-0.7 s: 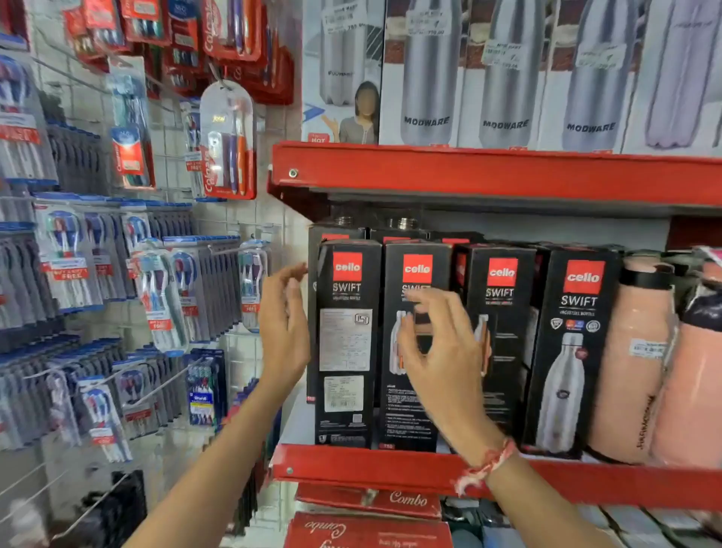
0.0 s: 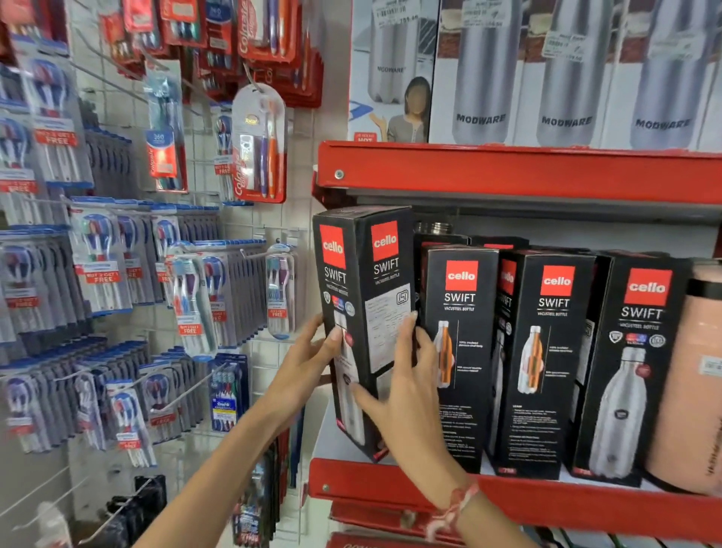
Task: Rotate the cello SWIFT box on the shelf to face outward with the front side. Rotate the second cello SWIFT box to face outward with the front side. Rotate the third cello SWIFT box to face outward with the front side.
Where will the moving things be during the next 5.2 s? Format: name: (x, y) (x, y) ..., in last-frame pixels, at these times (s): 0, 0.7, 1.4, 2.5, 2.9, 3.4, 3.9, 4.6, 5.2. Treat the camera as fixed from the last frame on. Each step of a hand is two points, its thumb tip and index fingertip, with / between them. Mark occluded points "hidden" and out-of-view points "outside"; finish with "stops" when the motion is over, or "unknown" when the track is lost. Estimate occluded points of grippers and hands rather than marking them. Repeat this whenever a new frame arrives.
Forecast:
black cello SWIFT bottle box: (368, 330) (367, 351) stops
black cello SWIFT bottle box: (544, 364) (544, 364) (544, 364) (544, 364) (543, 359) (567, 340) (526, 359) (535, 356) (535, 356)
left hand: (342, 333)/(348, 320) (363, 357)/(336, 304) (366, 388)/(339, 342) (439, 395)/(408, 334) (446, 396)/(459, 355) (582, 394)/(513, 311) (534, 392)/(503, 327) (421, 358)/(412, 334) (302, 390)/(337, 355)
right hand: (348, 379)/(414, 311) (375, 393)/(402, 318) (424, 392)/(497, 348) (467, 380)/(492, 310) (495, 396)/(570, 350) (574, 406)/(638, 320) (560, 399)/(584, 315) (454, 369)/(454, 333) (400, 385)/(402, 366)

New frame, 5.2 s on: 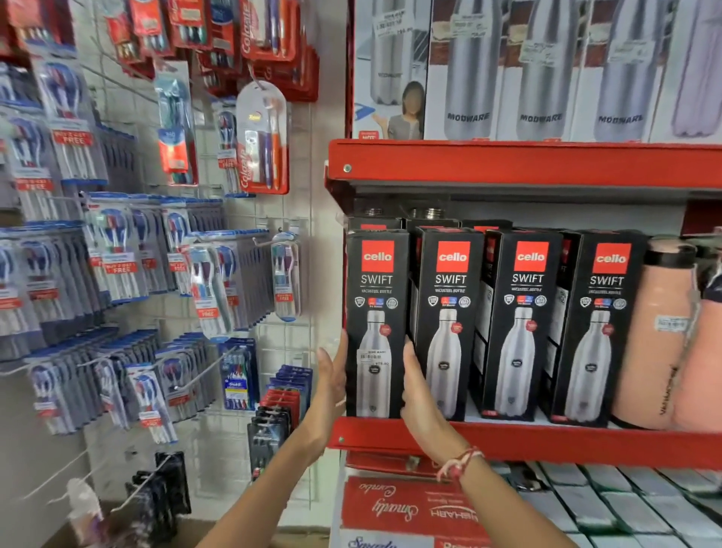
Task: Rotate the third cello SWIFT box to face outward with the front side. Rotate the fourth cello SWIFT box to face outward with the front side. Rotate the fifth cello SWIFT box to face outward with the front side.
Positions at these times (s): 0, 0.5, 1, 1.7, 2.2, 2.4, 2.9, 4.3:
black cello SWIFT bottle box: (447, 324) (447, 324) (447, 324) (447, 325) (489, 320) (477, 323) stops
left hand: (328, 347)/(351, 324) (343, 350)/(349, 327) (438, 368)/(414, 353) (417, 364)/(413, 348) (465, 366)/(449, 350) (484, 356)/(488, 349) (521, 356)/(497, 341) (589, 383)/(562, 359)
right hand: (405, 345)/(404, 334) (417, 351)/(406, 339) (475, 358)/(468, 355) (478, 356)/(469, 341) (499, 370)/(489, 346) (538, 361)/(526, 345) (550, 359)/(548, 338) (632, 383)/(613, 368)

